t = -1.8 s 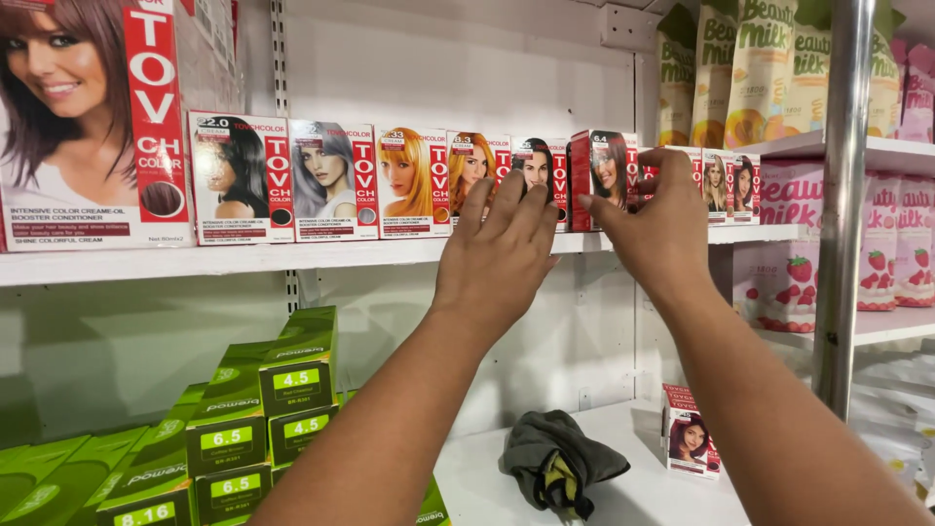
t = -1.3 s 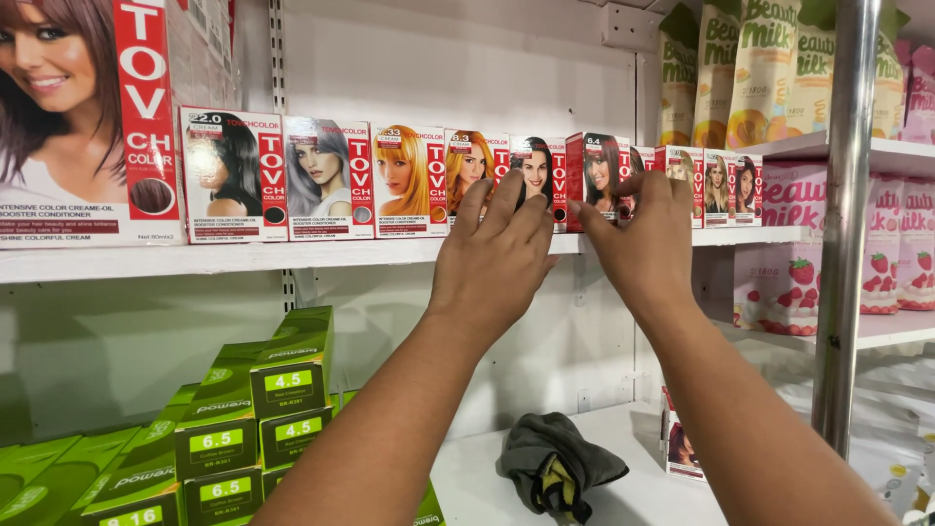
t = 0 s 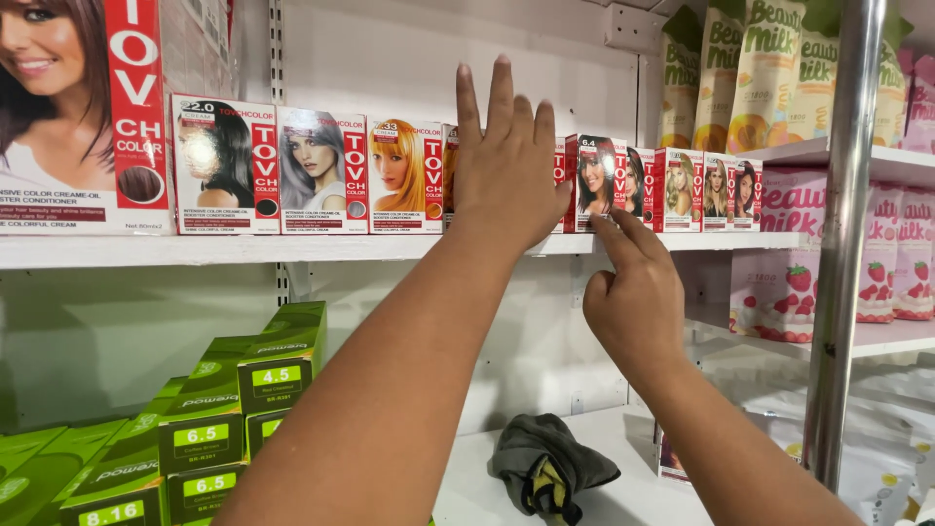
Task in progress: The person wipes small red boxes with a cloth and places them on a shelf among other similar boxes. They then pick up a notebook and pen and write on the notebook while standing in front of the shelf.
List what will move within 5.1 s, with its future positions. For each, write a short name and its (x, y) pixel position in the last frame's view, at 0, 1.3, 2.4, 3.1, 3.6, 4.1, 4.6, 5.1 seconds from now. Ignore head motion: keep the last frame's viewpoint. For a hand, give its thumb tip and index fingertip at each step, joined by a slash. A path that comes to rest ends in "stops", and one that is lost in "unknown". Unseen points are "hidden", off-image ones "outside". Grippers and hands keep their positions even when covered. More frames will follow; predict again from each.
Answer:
small red hair dye box: (596, 183) (595, 187) (588, 190) (586, 189) (588, 190) (600, 214) stops
gray and yellow cloth: (549, 465) (549, 465) (549, 465) (549, 465) (549, 465) (549, 465) (623, 499) (771, 453)
left hand: (570, 183)/(542, 96) (544, 194)/(529, 131) (557, 217)/(527, 122) (558, 220)/(527, 138) (543, 215)/(531, 138) (592, 269)/(597, 204) (617, 483)/(612, 446) (669, 462)/(644, 430)
right hand: (613, 275)/(596, 218) (586, 273)/(583, 198) (584, 263)/(606, 197) (598, 263)/(593, 216) (596, 268)/(581, 209) (581, 345)/(599, 301) (603, 514)/(599, 468) (761, 485)/(829, 444)

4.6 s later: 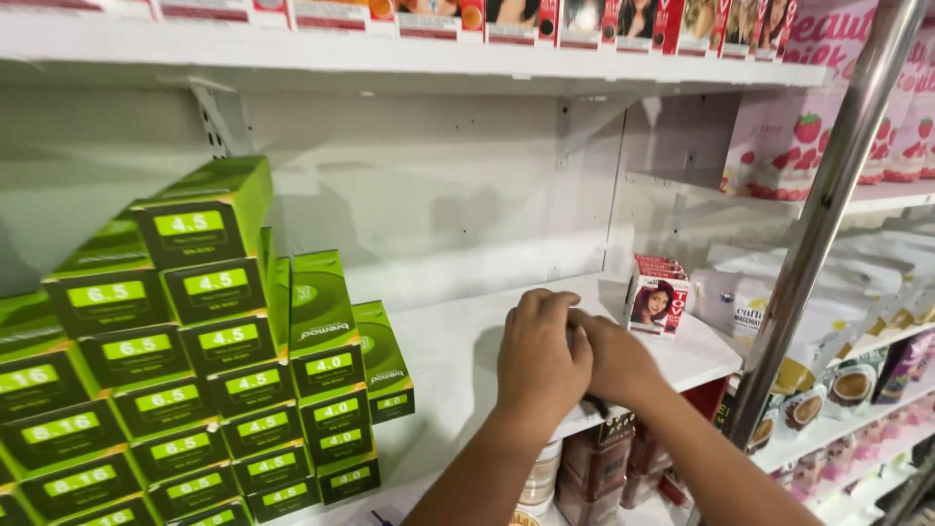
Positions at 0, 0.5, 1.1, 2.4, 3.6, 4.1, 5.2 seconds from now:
small red hair dye box: (656, 304) (656, 304) (649, 290) (470, 321) (444, 341) (388, 302) (419, 304)
gray and yellow cloth: (581, 351) (730, 301) (689, 310) (517, 313) (566, 325) (521, 327) (564, 318)
left hand: (578, 333)/(575, 300) (627, 321)/(606, 294) (642, 331)/(615, 288) (489, 303)/(484, 290) (538, 344)/(529, 312) (492, 309)/(478, 296) (487, 300)/(478, 275)
right hand: (561, 366)/(560, 327) (712, 332)/(784, 291) (670, 337)/(727, 286) (519, 340)/(535, 276) (568, 321)/(573, 297) (512, 365)/(538, 295) (577, 320)/(587, 297)

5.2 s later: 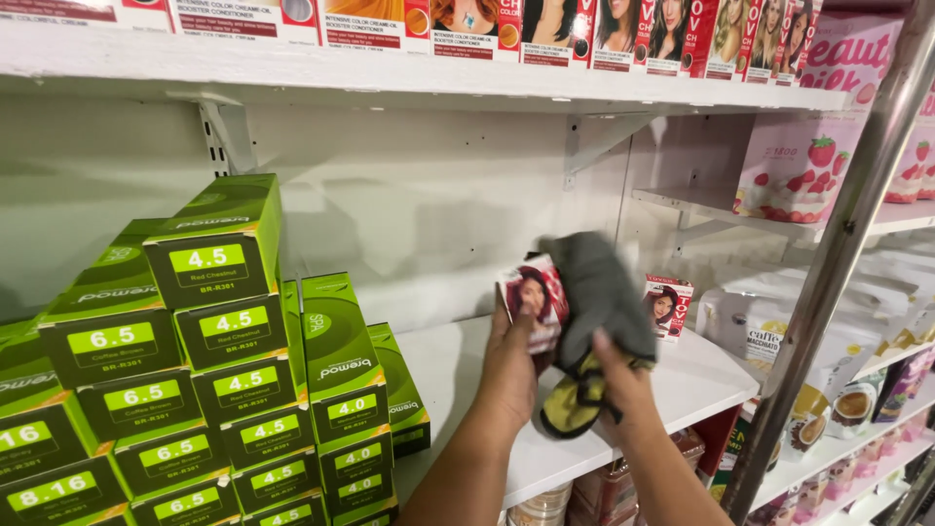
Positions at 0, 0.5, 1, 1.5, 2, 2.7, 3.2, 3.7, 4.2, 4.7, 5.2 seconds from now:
small red hair dye box: (533, 302) (533, 301) (548, 264) (830, 85) (886, 5) (877, 18) (861, 19) (862, 22) (856, 22) stops
gray and yellow cloth: (596, 321) (586, 315) (592, 393) (636, 347) stops
left hand: (523, 303)/(511, 278) (527, 299)/(506, 274) (546, 286)/(499, 251) (806, 146)/(762, 78) (788, 27)/outside (784, 47)/outside (796, 60)/outside (802, 61)/outside stops
right hand: (614, 323)/(620, 300) (592, 308)/(563, 303) (576, 370)/(561, 324) (802, 147)/(869, 112) (843, 43)/outside (840, 50)/(912, 0) (842, 44)/(892, 29) (843, 43)/(880, 34) (838, 43)/(869, 41) (840, 63)/(863, 70) (828, 69)/(854, 69)

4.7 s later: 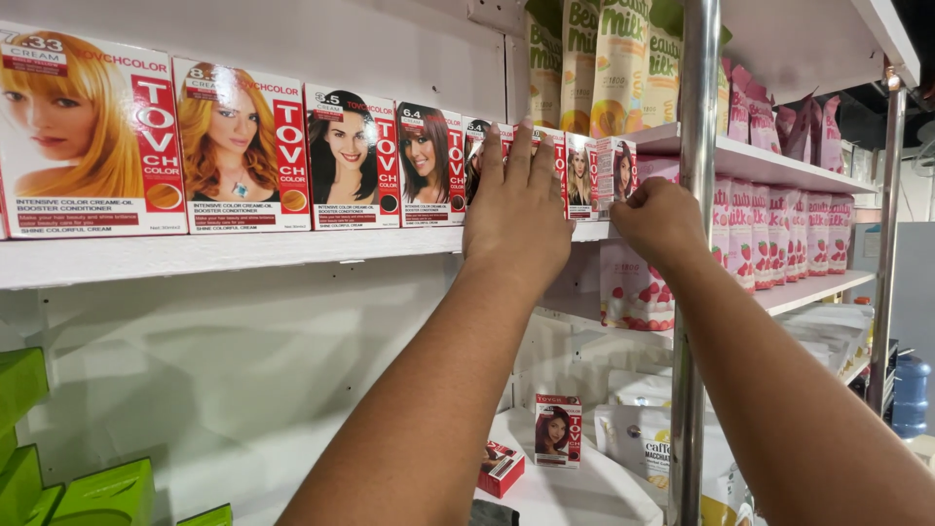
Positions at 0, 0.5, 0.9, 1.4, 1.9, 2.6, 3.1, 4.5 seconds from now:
small red hair dye box: (618, 172) (614, 173) (612, 172) (608, 172) (607, 176) (600, 191) stops
small red hair dye box: (558, 431) (558, 431) (558, 431) (558, 431) (558, 431) (558, 431) (558, 431) (410, 432)
left hand: (568, 219)/(549, 160) (569, 219)/(549, 160) (568, 219)/(547, 157) (569, 221)/(546, 163) (568, 224)/(548, 165) (557, 365)/(561, 305) (493, 513)/(497, 460) (415, 483)/(396, 456)
right hand: (617, 206)/(637, 210) (608, 212)/(629, 211) (610, 210)/(626, 211) (609, 207)/(616, 205) (606, 211)/(613, 210) (578, 315)/(582, 268) (538, 451)/(522, 416) (380, 498)/(413, 375)

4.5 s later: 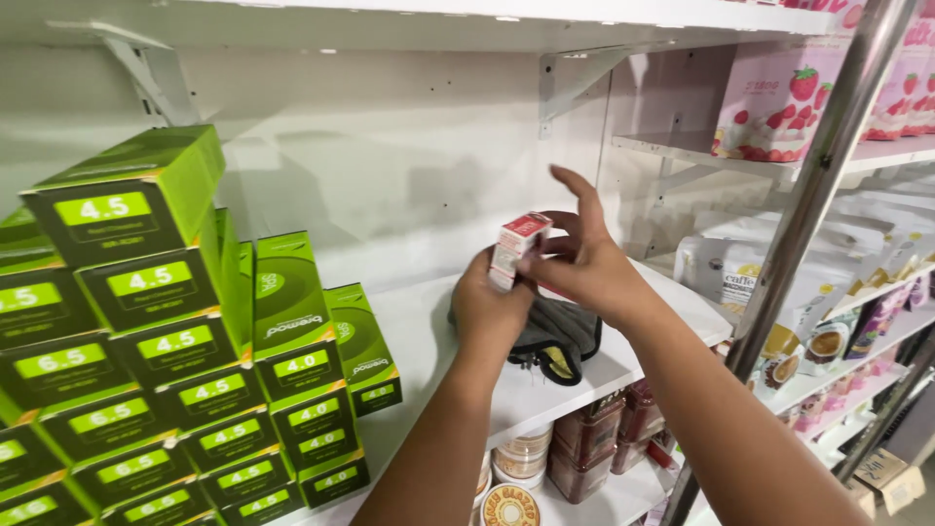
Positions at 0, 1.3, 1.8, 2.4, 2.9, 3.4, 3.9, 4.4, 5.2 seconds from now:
small red hair dye box: (519, 248) (511, 281) (464, 269) (469, 280) (500, 297) (521, 312) (516, 293) (469, 277) (466, 288)
gray and yellow cloth: (551, 333) (551, 274) (506, 291) (523, 290) (534, 294) (554, 296) (550, 299) (526, 304) (510, 294)
left hand: (540, 272)/(520, 253) (510, 308)/(494, 278) (454, 274)/(473, 261) (453, 280)/(463, 279) (452, 280)/(471, 277) (489, 282)/(517, 300) (484, 276)/(509, 292) (464, 282)/(467, 274) (490, 302)/(473, 279)
right hand: (523, 266)/(555, 172) (538, 227)/(551, 210) (487, 274)/(514, 236) (521, 280)/(536, 244) (537, 282)/(522, 243) (564, 259)/(524, 266) (554, 264)/(543, 249) (517, 287)/(526, 251) (484, 319)/(496, 269)

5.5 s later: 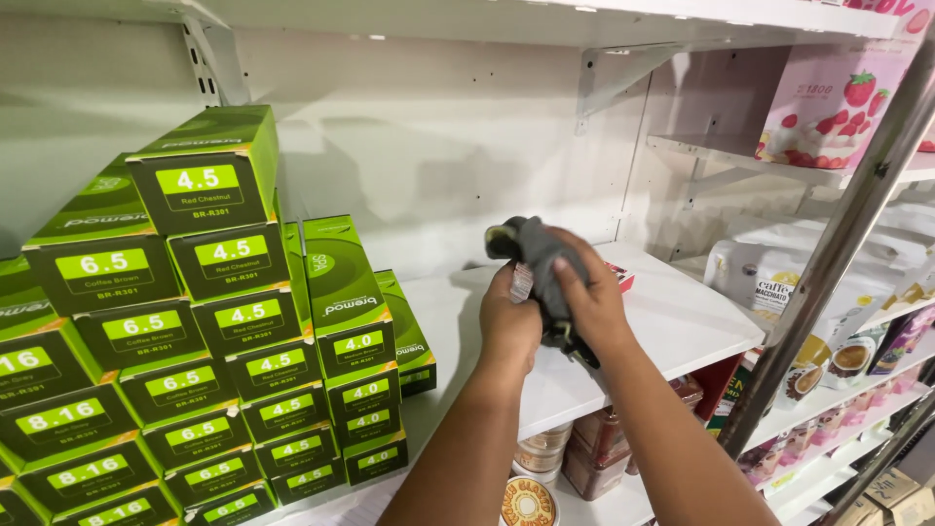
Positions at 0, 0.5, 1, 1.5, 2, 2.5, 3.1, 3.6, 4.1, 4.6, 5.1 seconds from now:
small red hair dye box: (522, 282) (503, 242) (608, 183) outside outside outside outside outside outside stops
gray and yellow cloth: (552, 281) (601, 311) (607, 305) stops
left hand: (536, 290)/(530, 260) (504, 241)/(471, 228) (602, 237)/(584, 161) (803, 7)/outside (775, 7)/outside (774, 14)/outside outside (820, 9)/outside (819, 8)/outside (821, 5)/outside (821, 8)/outside
right hand: (556, 264)/(551, 233) (527, 309)/(531, 263) (601, 235)/(645, 175) (898, 3)/outside outside outside outside outside outside outside outside

